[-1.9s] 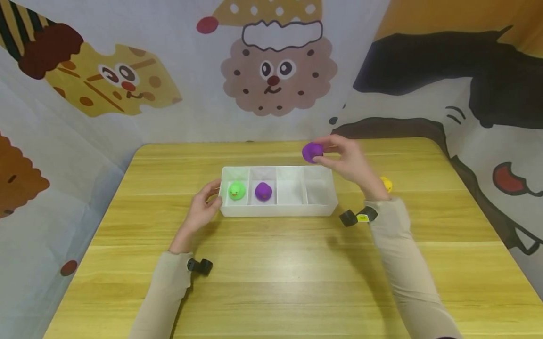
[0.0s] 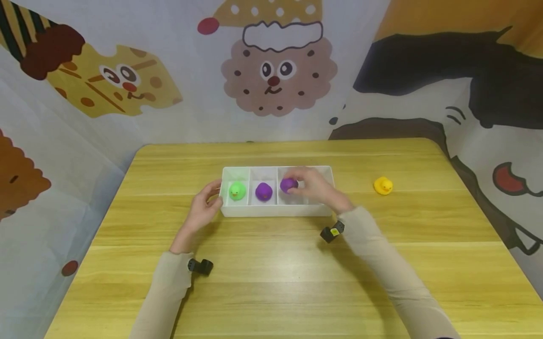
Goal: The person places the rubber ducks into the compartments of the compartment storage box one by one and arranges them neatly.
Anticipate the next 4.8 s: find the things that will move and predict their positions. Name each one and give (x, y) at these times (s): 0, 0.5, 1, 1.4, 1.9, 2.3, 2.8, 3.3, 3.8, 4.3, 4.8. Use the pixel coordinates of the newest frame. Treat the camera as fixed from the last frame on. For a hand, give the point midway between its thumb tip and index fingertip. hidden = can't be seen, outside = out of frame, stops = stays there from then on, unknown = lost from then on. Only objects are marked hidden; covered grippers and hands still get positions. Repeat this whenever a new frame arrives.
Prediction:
right hand: (286, 186) (285, 193) (286, 195) (287, 195) (287, 197) (285, 187) (298, 175) (314, 168) (334, 163) (351, 161) (366, 162)

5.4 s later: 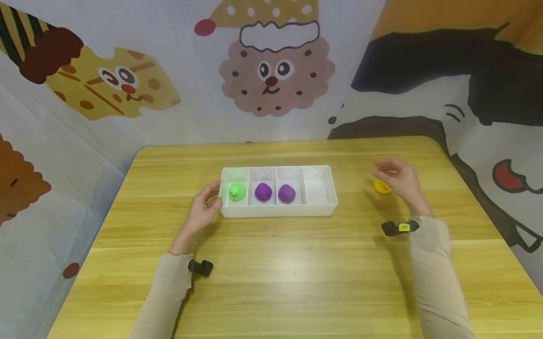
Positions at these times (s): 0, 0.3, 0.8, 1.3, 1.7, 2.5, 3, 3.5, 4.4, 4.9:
yellow rubber duck: (383, 186) (383, 186) (383, 186) (382, 184) (383, 184) (383, 180) (382, 174) (380, 167) (359, 164) (344, 163)
right hand: (378, 167) (383, 171) (387, 176) (386, 180) (387, 180) (387, 176) (387, 170) (383, 165) (363, 162) (349, 161)

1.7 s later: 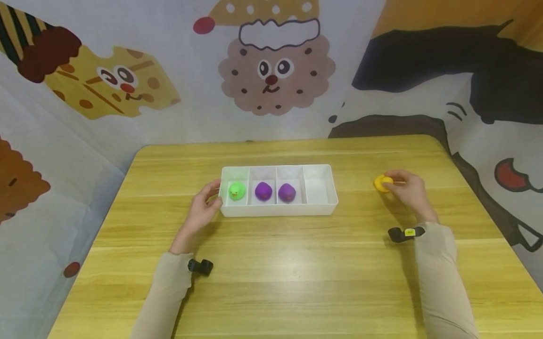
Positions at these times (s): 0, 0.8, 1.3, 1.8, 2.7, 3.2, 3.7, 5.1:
yellow rubber duck: (384, 184) (384, 179) (383, 173) (381, 167) (359, 164) (345, 162) (331, 167) (313, 188)
right hand: (388, 179) (388, 175) (388, 169) (384, 164) (364, 161) (349, 160) (333, 165) (311, 190)

